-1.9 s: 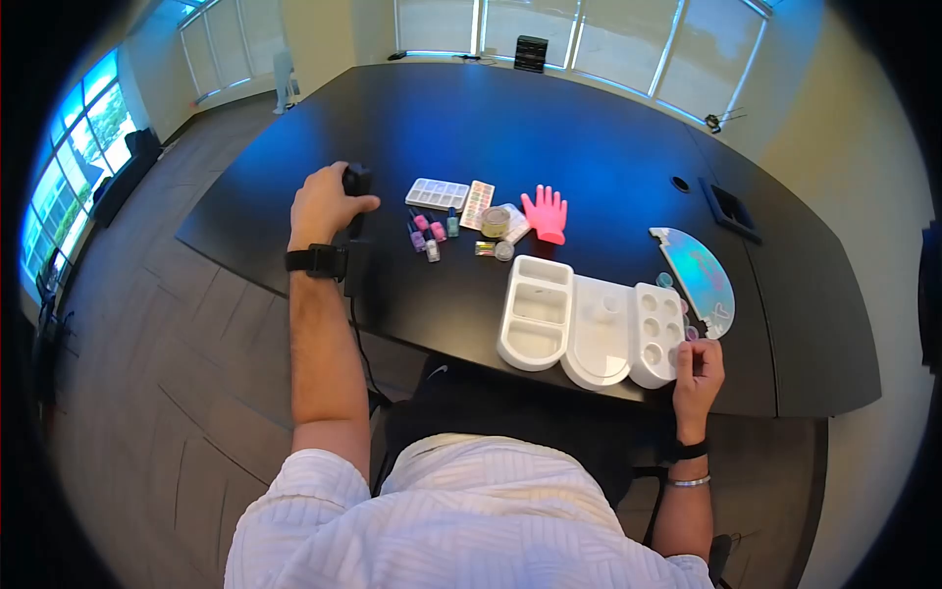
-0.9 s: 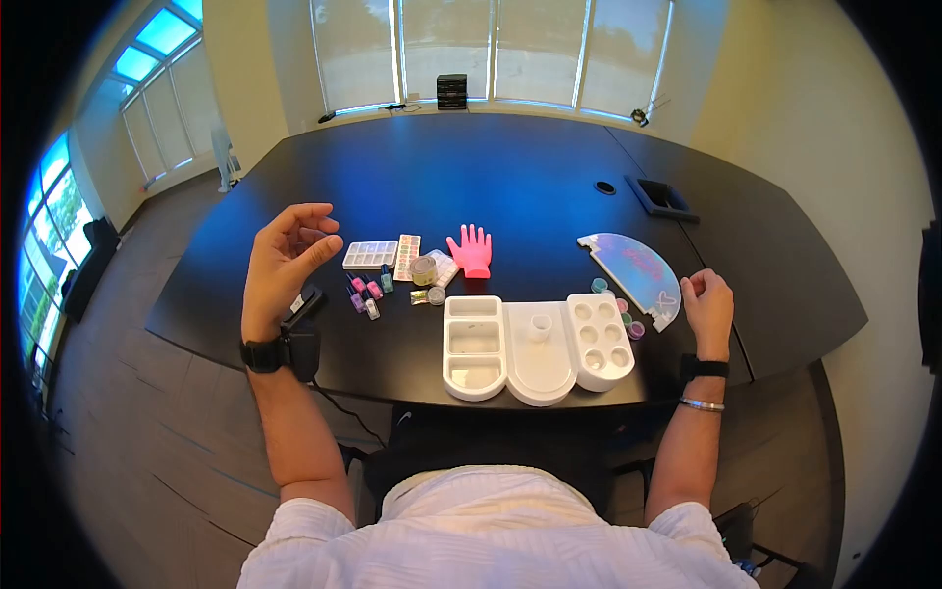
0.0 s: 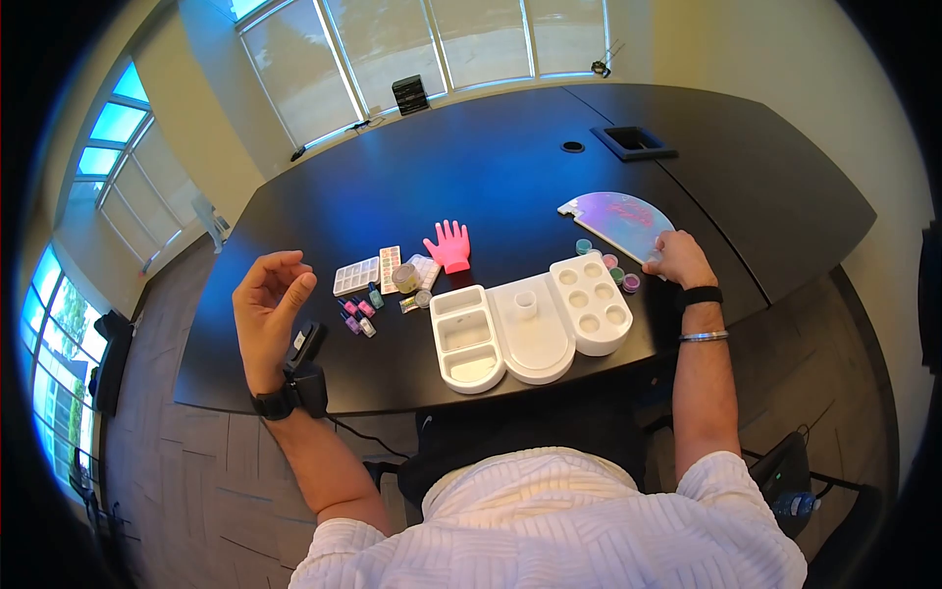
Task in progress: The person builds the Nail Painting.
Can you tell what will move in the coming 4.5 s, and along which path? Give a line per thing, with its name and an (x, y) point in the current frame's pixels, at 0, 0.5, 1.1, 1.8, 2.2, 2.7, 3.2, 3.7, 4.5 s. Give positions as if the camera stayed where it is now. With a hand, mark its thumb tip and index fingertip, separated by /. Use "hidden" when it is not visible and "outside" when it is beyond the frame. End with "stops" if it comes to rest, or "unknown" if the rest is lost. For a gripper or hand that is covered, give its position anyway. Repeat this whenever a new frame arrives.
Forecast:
iridescent semicircular lid: (620, 224) (627, 224) (630, 215) (525, 194) (493, 230) (490, 234) (508, 240) (511, 244) (536, 243)
left hand: (311, 273)/(299, 250) (327, 279)/(313, 254) (344, 278)/(333, 253) (404, 268)/(378, 216) (403, 256)/(402, 247) (408, 245)/(408, 238) (440, 235)/(438, 228) (447, 238)/(447, 233) (531, 213)/(519, 202)
right hand: (647, 269)/(660, 246) (669, 256)/(681, 241) (685, 244)/(696, 231) (637, 199)/(636, 189) (595, 222)/(596, 214) (598, 234)/(608, 219) (606, 239)/(616, 227) (604, 241)/(612, 229) (584, 303)/(583, 284)

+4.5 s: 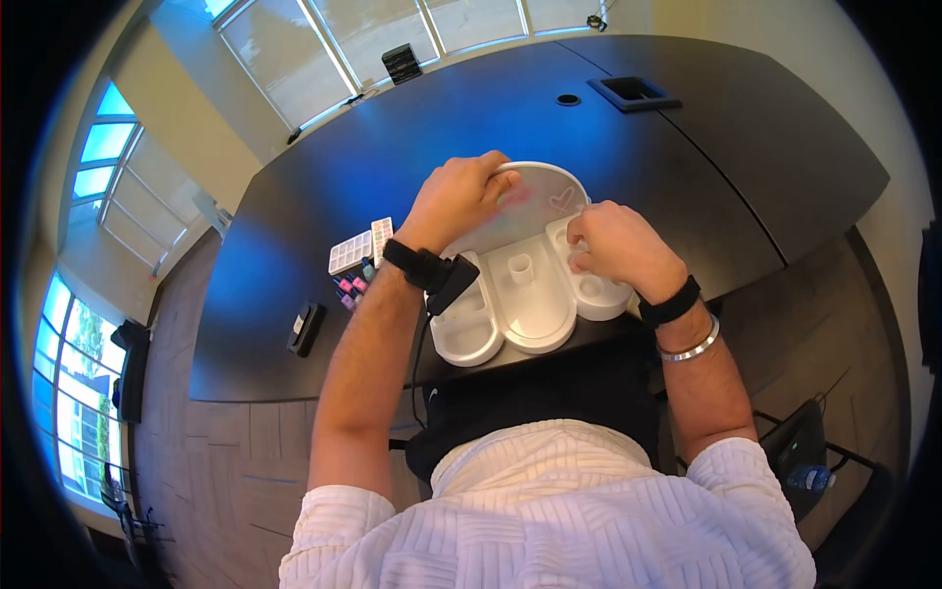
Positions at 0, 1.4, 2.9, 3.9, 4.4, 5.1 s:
iridescent semicircular lid: (527, 202) (521, 200) (527, 171) stops
white compartment organizer base: (530, 292) (530, 289) (554, 247) (532, 259) stops
pink practice hand: hidden hidden (437, 212) (389, 235) (437, 262) (486, 236)
left hand: (516, 171)/(504, 160) (507, 180)/(485, 190) (452, 255)/(454, 245) (371, 245)/(363, 217) (404, 275)/(388, 269) (445, 264)/(436, 248)
right hand: (583, 264)/(582, 244) (567, 288)/(580, 258) (606, 241)/(611, 215) (588, 237)/(595, 204) (503, 319)/(494, 249) (528, 282)/(505, 234)

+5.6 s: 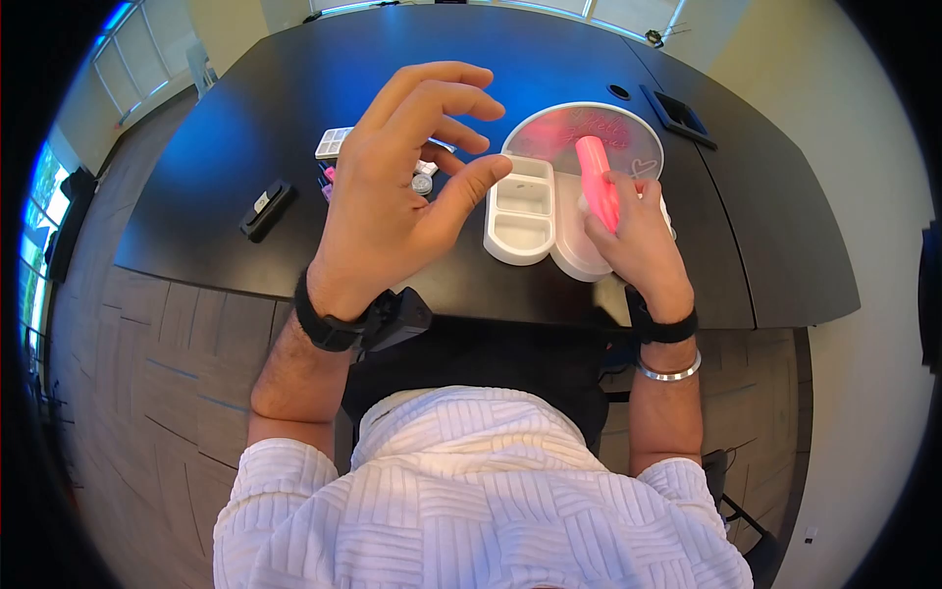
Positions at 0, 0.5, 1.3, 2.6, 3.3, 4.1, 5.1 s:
pink practice hand: (598, 183) (597, 188) (586, 191) (596, 201) (609, 203) stops
white gridded nail tip case: (333, 143) (333, 143) (333, 143) (333, 143) (354, 138) (386, 80) (579, 157)
left hand: (496, 159)/(493, 107) (491, 155)/(483, 107) (453, 128)/(449, 95) (353, 97)/(344, 96) (351, 133)/(323, 134) (364, 53)/(362, 29) (532, 127)/(540, 119)
right hand: (589, 209)/(611, 174) (571, 218)/(607, 181) (559, 240)/(598, 186) (579, 244)/(608, 187) (592, 290)/(609, 193) (623, 277)/(637, 199) (632, 281)/(641, 211)

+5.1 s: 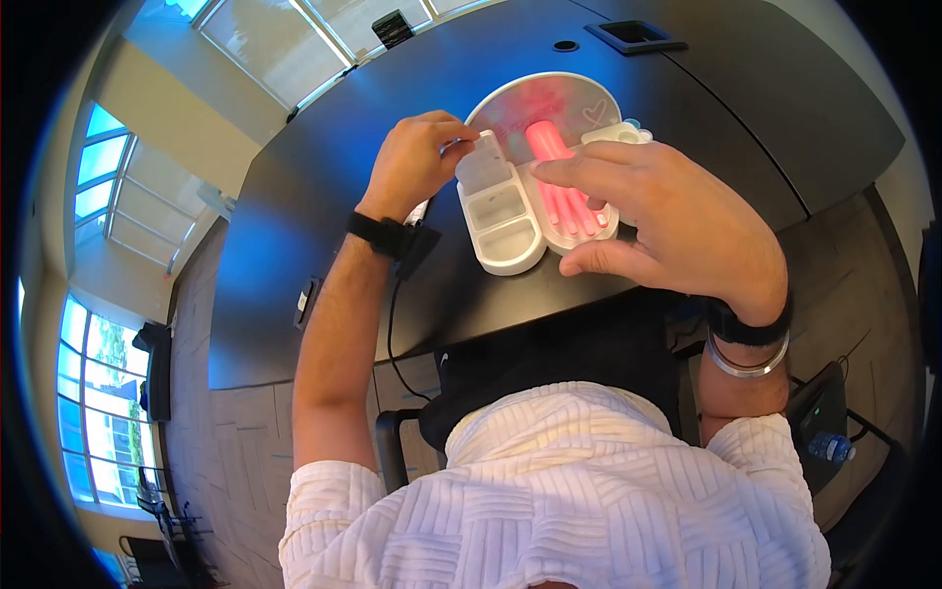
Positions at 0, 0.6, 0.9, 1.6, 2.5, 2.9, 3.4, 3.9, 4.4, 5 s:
white nail tip tray: (414, 202) (414, 202) (414, 202) (417, 191) (483, 155) (481, 154) (486, 147) stops
clear nail tip tray: hidden hidden hidden hidden (414, 209) (414, 209) (414, 209) (431, 183) (427, 171) (480, 163)
left hand: (465, 142)/(468, 131) (389, 167)/(380, 161) (386, 192)/(375, 183) (425, 199)/(408, 166) (470, 140)/(462, 144) (455, 136)/(443, 129) (437, 190)/(418, 162) (439, 189)/(423, 152) (409, 161)/(403, 153) (450, 155)/(452, 147)

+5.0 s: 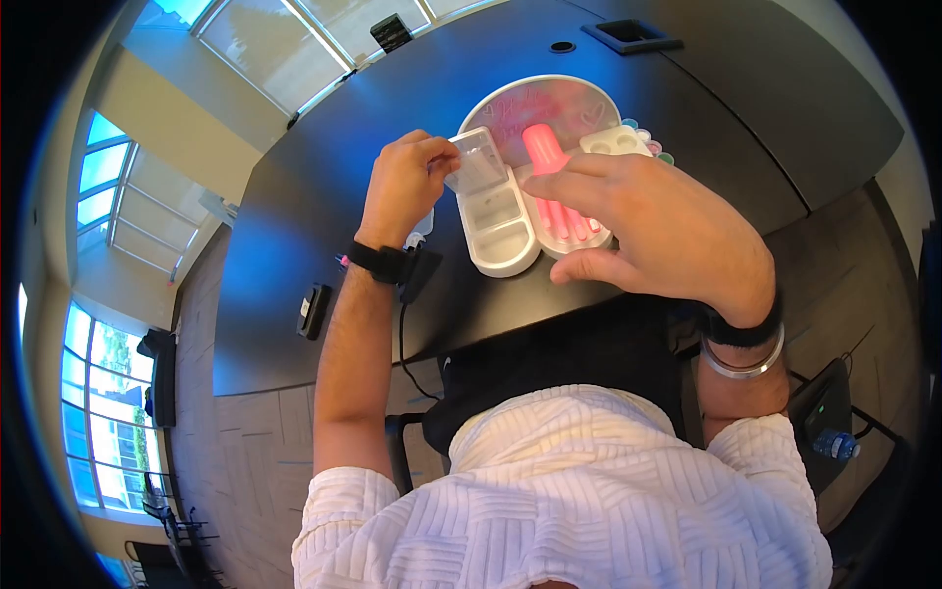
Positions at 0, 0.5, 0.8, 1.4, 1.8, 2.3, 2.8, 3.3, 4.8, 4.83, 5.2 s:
pink nail sticker sheet: hidden (379, 205) (379, 205) (379, 205) (379, 205) (389, 195) (389, 129) (466, 146) (460, 168) stops
round clear glitter jar: hidden hidden hidden hidden hidden hidden (390, 244) hidden (374, 244) (373, 244) (371, 231)
left hand: (446, 160)/(449, 152) (463, 155)/(471, 145) (467, 166)/(467, 155) (449, 166)/(437, 162) (396, 179)/(375, 178) (385, 203)/(372, 179) (378, 127)/(371, 125) (453, 139)/(451, 130) (387, 252)/(384, 217) (387, 252)/(384, 218) (388, 232)/(379, 205)
right hand: (561, 256)/(543, 192) (567, 273)/(534, 185) (561, 257)/(540, 190) (562, 263)/(545, 195) (561, 265)/(544, 196) (563, 264)/(548, 196) (560, 270)/(546, 203) (565, 263)/(550, 197) (560, 277)/(529, 197) stops

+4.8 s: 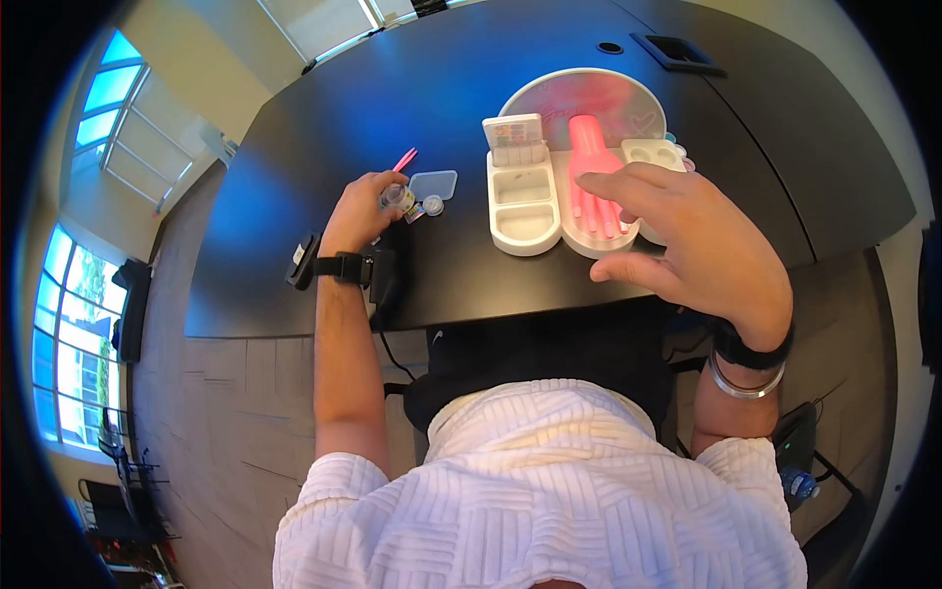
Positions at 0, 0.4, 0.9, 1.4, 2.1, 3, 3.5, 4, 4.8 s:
round clear glitter jar: (395, 197) (401, 182) (522, 178) (532, 188) stops
small shiny gold packet: (414, 214) (414, 214) (414, 214) (414, 214) (417, 213) (501, 189) hidden hidden hidden
small clear rectangular cover: (433, 184) (433, 184) (433, 184) (433, 184) (433, 184) (433, 184) (433, 184) (433, 185) (520, 183)
left hand: (399, 210)/(403, 174) (408, 189)/(404, 158) (525, 191)/(518, 171) (519, 194)/(515, 174) (415, 218)/(407, 195) (499, 190)/(498, 182) (412, 185)/(427, 164) (423, 200)/(412, 190) (509, 202)/(508, 181)

